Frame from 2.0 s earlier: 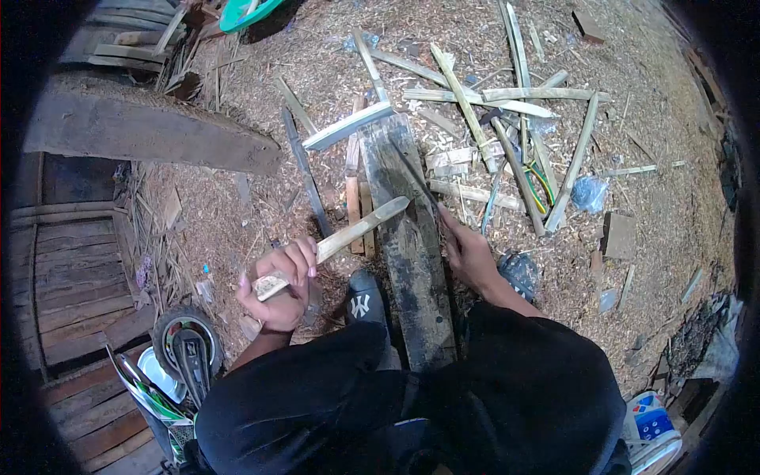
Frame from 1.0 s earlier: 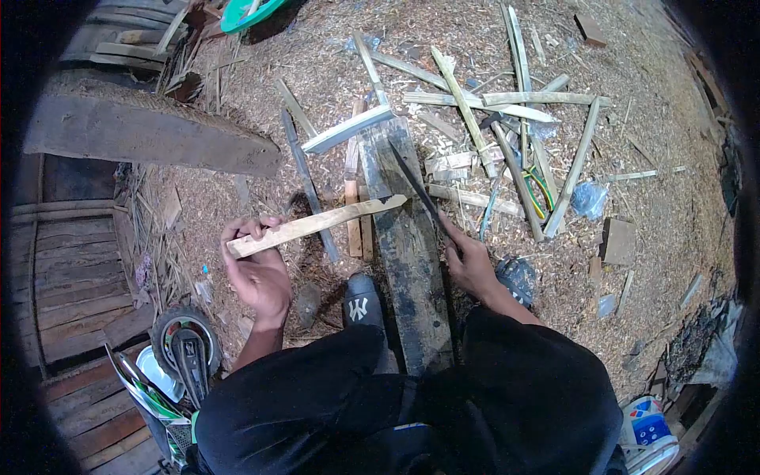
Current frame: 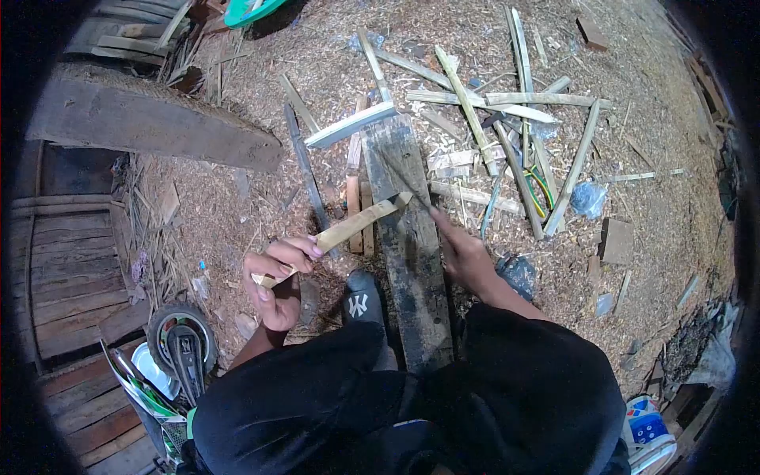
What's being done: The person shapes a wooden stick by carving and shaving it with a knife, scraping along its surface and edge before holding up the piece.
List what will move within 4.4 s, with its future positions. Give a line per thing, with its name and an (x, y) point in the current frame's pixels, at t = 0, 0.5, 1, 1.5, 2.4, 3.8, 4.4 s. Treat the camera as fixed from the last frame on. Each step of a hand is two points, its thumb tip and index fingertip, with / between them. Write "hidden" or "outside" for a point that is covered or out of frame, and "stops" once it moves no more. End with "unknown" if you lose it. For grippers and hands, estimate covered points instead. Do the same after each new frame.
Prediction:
pointed bamboo stick: (334, 236) (327, 225) (323, 217) stops
left hand: (261, 292)/(284, 272) (250, 270)/(269, 248) (263, 237)/(262, 233) (254, 235)/(257, 237) (251, 239)/(255, 239) stops

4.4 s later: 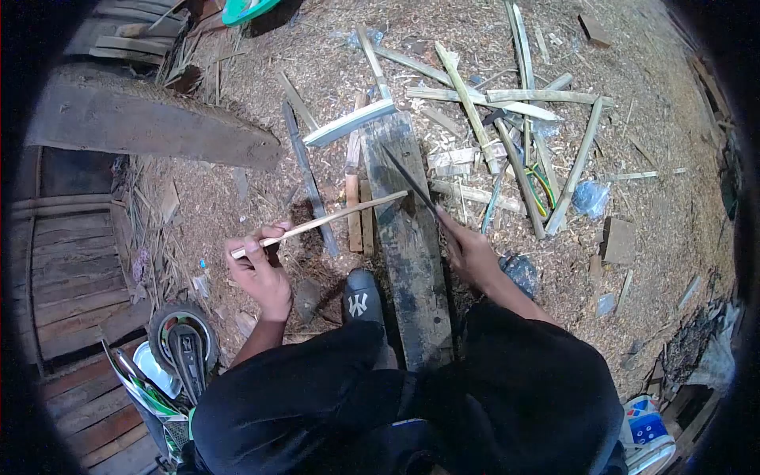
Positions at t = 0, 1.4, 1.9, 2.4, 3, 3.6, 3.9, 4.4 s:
pointed bamboo stick: (318, 221) (318, 213) (319, 209) (334, 218) (362, 227) (358, 231) (360, 243) (361, 246)
long dark-bladed knife: (427, 201) (442, 196) (442, 196) (441, 194) (441, 190) (421, 183) (419, 187) (416, 195)
left hand: (247, 242)/(253, 243) (237, 224)/(248, 229) (241, 217)/(250, 224) (272, 239)/(277, 245) (311, 261)/(307, 265) (318, 269)/(318, 263) (320, 281)/(318, 273) (325, 285)/(322, 280)
right hand: (451, 242)/(442, 209) (459, 236)/(456, 207) (459, 235)/(456, 207) (457, 236)/(456, 207) (457, 232)/(458, 206) (445, 218)/(438, 191) (444, 225)/(434, 199) (441, 226)/(428, 202)

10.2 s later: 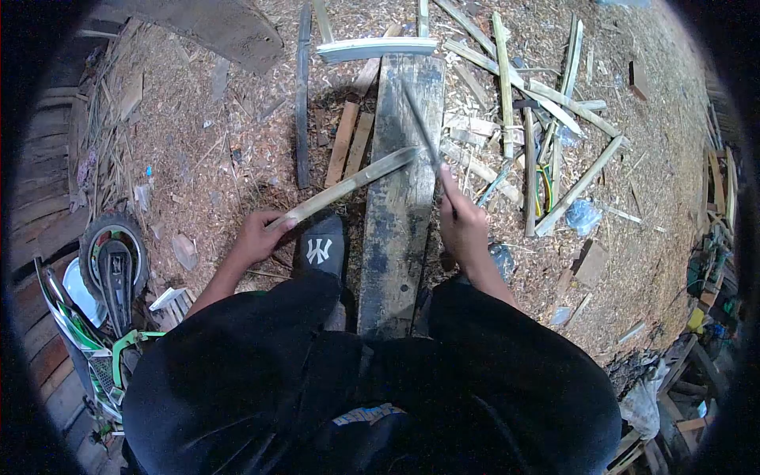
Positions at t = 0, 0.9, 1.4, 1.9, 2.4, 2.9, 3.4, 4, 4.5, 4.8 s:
pointed bamboo stick: (344, 186) (350, 189) (348, 191) (355, 162) (353, 164) (355, 163) (351, 165) (351, 164) (353, 164) (342, 168)
long dark-bladed knife: (432, 154) (435, 155) (441, 155) (451, 143) (436, 143) (445, 141) (434, 145) (434, 143) (443, 149) (443, 149)
left hand: (292, 223)/(285, 222) (285, 213)/(281, 202) (285, 216)/(277, 213) (275, 199)/(274, 186) (277, 199)/(272, 189) (276, 204)/(275, 195) (277, 201)/(274, 195) (275, 200)/(274, 193) (274, 200)/(271, 195) (283, 198)/(277, 190)
right hand: (449, 198)/(447, 166) (446, 195)/(451, 167) (452, 201)/(456, 171) (460, 195)/(462, 163) (460, 194)/(455, 161) (457, 196)/(452, 161) (457, 197)/(448, 165) (457, 204)/(447, 169) (464, 202)/(454, 168) (462, 207)/(455, 175)

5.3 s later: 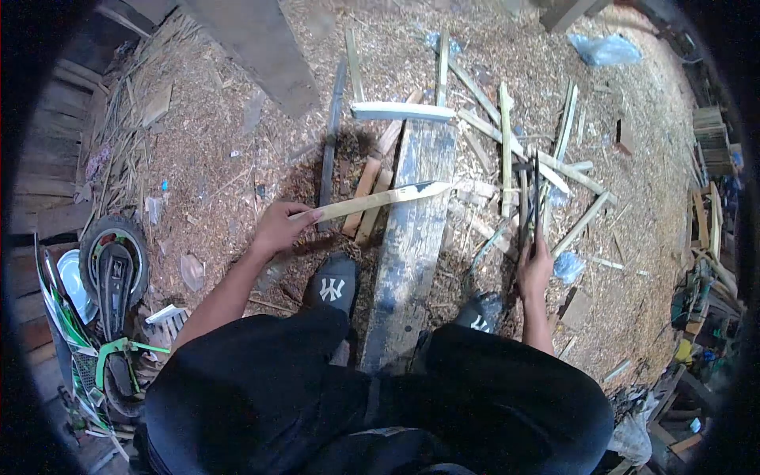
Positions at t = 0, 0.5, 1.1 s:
pointed bamboo stick: (369, 201) (380, 139) (455, 63)
long dark-bladed knife: (536, 214) (535, 240) (535, 240)
left hand: (317, 215)/(311, 219) (296, 146)/(293, 146) (317, 41)/(271, 58)
right hand: (530, 241)/(543, 218) (577, 241)/(578, 198) (599, 137)/(599, 171)

